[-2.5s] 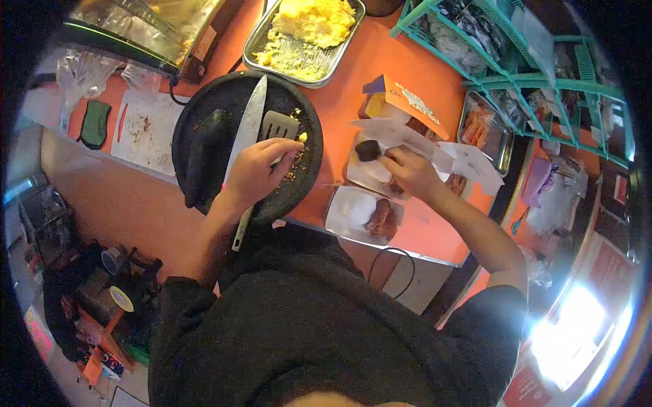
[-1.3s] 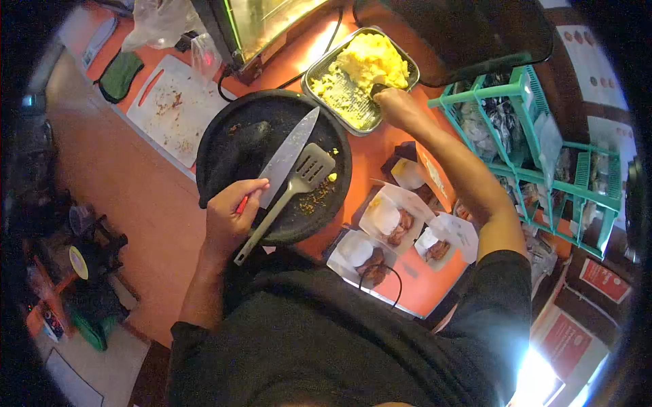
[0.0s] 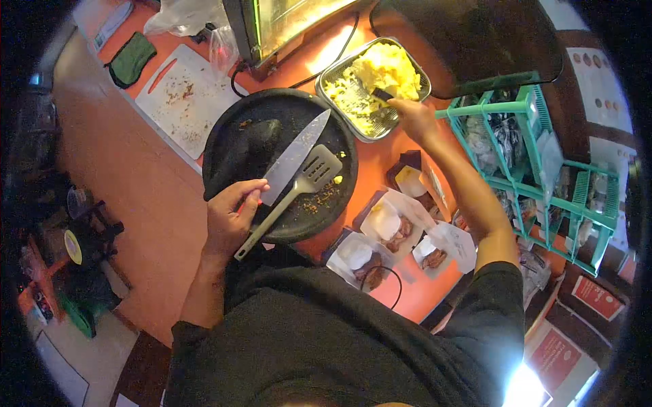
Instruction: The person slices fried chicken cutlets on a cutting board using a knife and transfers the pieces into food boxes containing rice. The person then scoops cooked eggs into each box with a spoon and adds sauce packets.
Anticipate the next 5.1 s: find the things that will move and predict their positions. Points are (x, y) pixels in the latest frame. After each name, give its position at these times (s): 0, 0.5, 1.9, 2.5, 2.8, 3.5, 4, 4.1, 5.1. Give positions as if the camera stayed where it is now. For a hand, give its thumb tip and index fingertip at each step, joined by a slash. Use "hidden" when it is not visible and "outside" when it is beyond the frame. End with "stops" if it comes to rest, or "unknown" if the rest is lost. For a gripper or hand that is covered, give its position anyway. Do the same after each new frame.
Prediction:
small black scoop: (383, 95) (365, 121) (438, 292) (448, 259) (443, 236) (443, 240) (439, 246) (457, 252) (369, 77)
left hand: (256, 190)/(262, 182) (252, 189)/(258, 180) (395, 328)/(407, 322) (434, 248)/(428, 231) (435, 257)/(428, 246) (421, 275)/(424, 262) (423, 298)/(428, 286) (413, 319)/(419, 308) (266, 302)/(272, 280)
right hand: (396, 108)/(391, 103) (379, 129)/(374, 128) (442, 313)/(443, 305) (460, 276)/(457, 270) (454, 252)/(450, 245) (451, 265)/(452, 256) (450, 270)/(449, 262) (467, 277)/(467, 269) (369, 96)/(368, 96)

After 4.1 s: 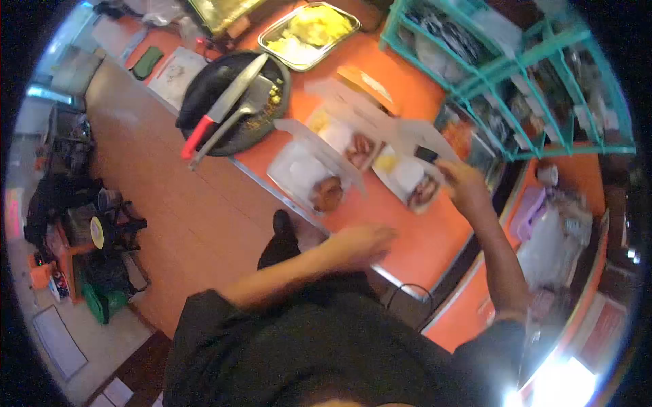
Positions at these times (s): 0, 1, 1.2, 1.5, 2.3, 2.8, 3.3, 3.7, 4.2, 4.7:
small black scoop: (427, 155) (302, 31) (293, 45) (298, 55) (295, 50) (306, 152) (298, 149) (280, 135) (290, 77) (297, 42)
left hand: (382, 250)/(390, 234) (185, 179)/(198, 166) (179, 174)/(192, 160) (175, 165)/(186, 152) (264, 184)/(271, 167) (303, 201)/(303, 184) (302, 199)/(304, 185) (303, 215)/(305, 196) (210, 282)/(213, 278) (210, 239)/(214, 236)
right hand: (446, 176)/(440, 162) (298, 40)/(300, 41) (293, 48)/(292, 50) (299, 53)/(296, 54) (306, 37)/(300, 43) (307, 163)/(308, 160) (310, 175)/(304, 159) (285, 140)/(283, 134) (240, 37)/(243, 36) (595, 115)/(593, 112)

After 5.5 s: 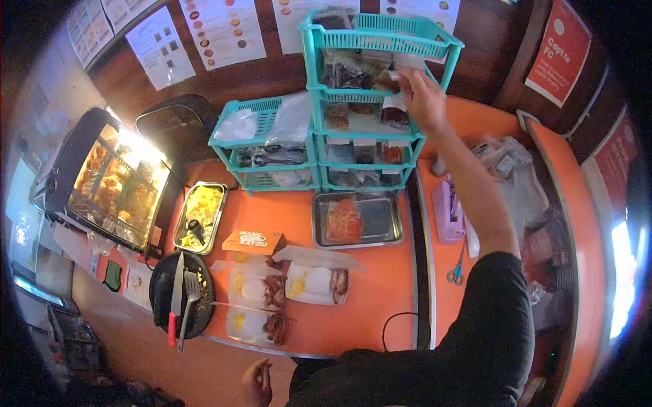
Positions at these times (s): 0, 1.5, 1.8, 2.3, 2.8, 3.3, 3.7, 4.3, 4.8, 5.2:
brown sauce packet: (392, 80) (316, 266) (314, 268) (315, 269) (315, 269) (315, 269) hidden hidden hidden hidden
brown sauce packet: (387, 81) (238, 314) (251, 308) stops
brown sauce packet: hidden hidden hidden hidden hidden (396, 75) (282, 262) (245, 316) (220, 306) (234, 283)
brown sauce packet: hidden hidden hidden hidden hidden (396, 75) (281, 264) (245, 317) (230, 336) (212, 352)
brown sauce packet: hidden hidden hidden hidden hidden (396, 75) (280, 266) (245, 319) (230, 337) (212, 352)
left hand: (266, 370)/(260, 361) (241, 320)/(243, 317) (252, 314)/(254, 311) (251, 321)/(253, 314) (240, 338)/(237, 330) (245, 309)/(248, 305) (285, 255)/(287, 243) (243, 318)/(254, 303) (226, 336)/(234, 326) (211, 356)/(214, 346)
right hand: (400, 84)/(397, 76) (314, 274)/(315, 267) (312, 276)/(313, 270) (350, 154)/(356, 149) (414, 70)/(416, 65) (411, 65)/(412, 56) (274, 237)/(275, 233) (234, 291)/(240, 297) (216, 287)/(218, 286) (234, 281)/(233, 275)

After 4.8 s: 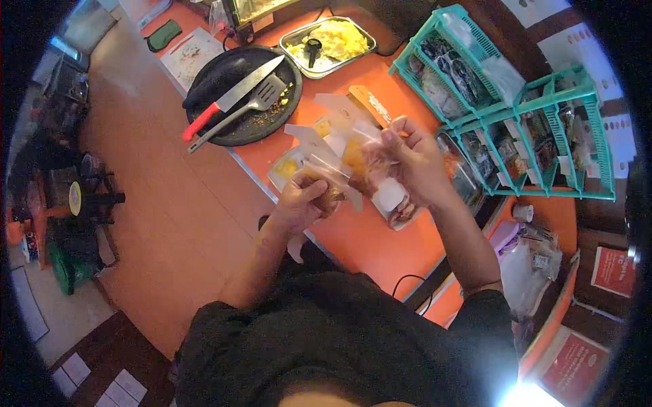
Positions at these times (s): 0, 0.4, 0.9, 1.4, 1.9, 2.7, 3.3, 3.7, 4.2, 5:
brown sauce packet: (363, 151) (339, 130) hidden hidden hidden hidden hidden hidden hidden hidden
brown sauce packet: (321, 186) (269, 186) (319, 157) (404, 150) (424, 113) (417, 112) hidden hidden hidden hidden
brown sauce packet: (319, 187) (268, 186) (314, 158) (397, 150) (415, 110) (418, 76) (416, 69) (534, 153) hidden hidden
left hand: (320, 184)/(332, 179) (266, 192)/(274, 180) (319, 160)/(319, 156) (388, 143)/(389, 148) (411, 100)/(412, 101) (418, 66)/(420, 74) (419, 58)/(418, 66) (497, 144)/(496, 147) unknown
right hand: (387, 131)/(384, 132) (343, 129)/(345, 123) (337, 148)/(331, 148) (430, 137)/(414, 139) (438, 113)/(429, 114) (411, 108)/(411, 108) (389, 108)/(391, 104) (545, 160)/(541, 158) unknown

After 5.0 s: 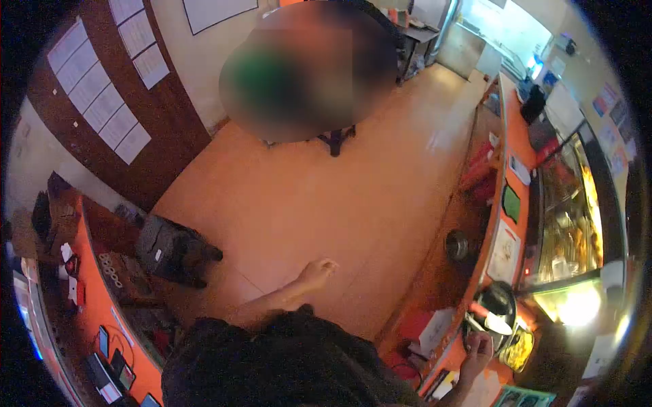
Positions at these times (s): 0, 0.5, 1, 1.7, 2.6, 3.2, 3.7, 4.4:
left hand: (334, 265)/(335, 267) (281, 224)/(278, 225) (299, 180)/(298, 183) (320, 129)/(322, 135) (361, 119)/(358, 124) (359, 106)/(358, 111) (366, 118)/(365, 124) (371, 111)/(370, 116)
right hand: (477, 337)/(475, 338) (443, 154)/(441, 157) (366, 107)/(368, 111) (359, 75)/(358, 75) (335, 45)/(333, 41) stops

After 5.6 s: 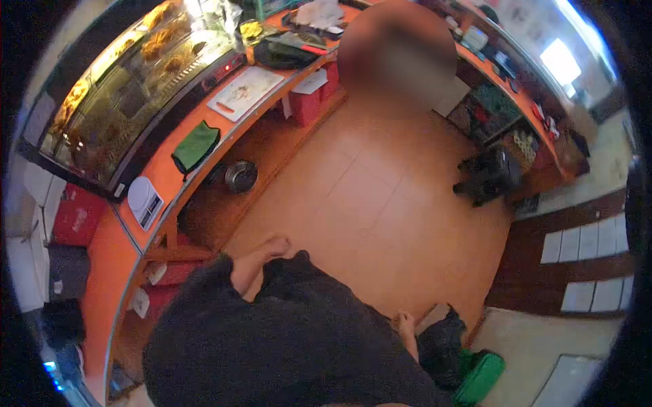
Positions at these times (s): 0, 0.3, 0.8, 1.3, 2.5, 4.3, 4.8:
green sauce packet: hidden hidden hidden hidden hidden (347, 16) (326, 26)
left hand: (293, 248)/(291, 248) (293, 186)/(292, 186) (325, 89)/(323, 95) (346, 18)/(342, 22) (373, 11)/(368, 16) (348, 15)/(347, 17) (328, 29)/(326, 26)
right hand: (400, 313)/(395, 318) (419, 250)/(415, 254) (393, 46)/(392, 49) outside outside outside outside

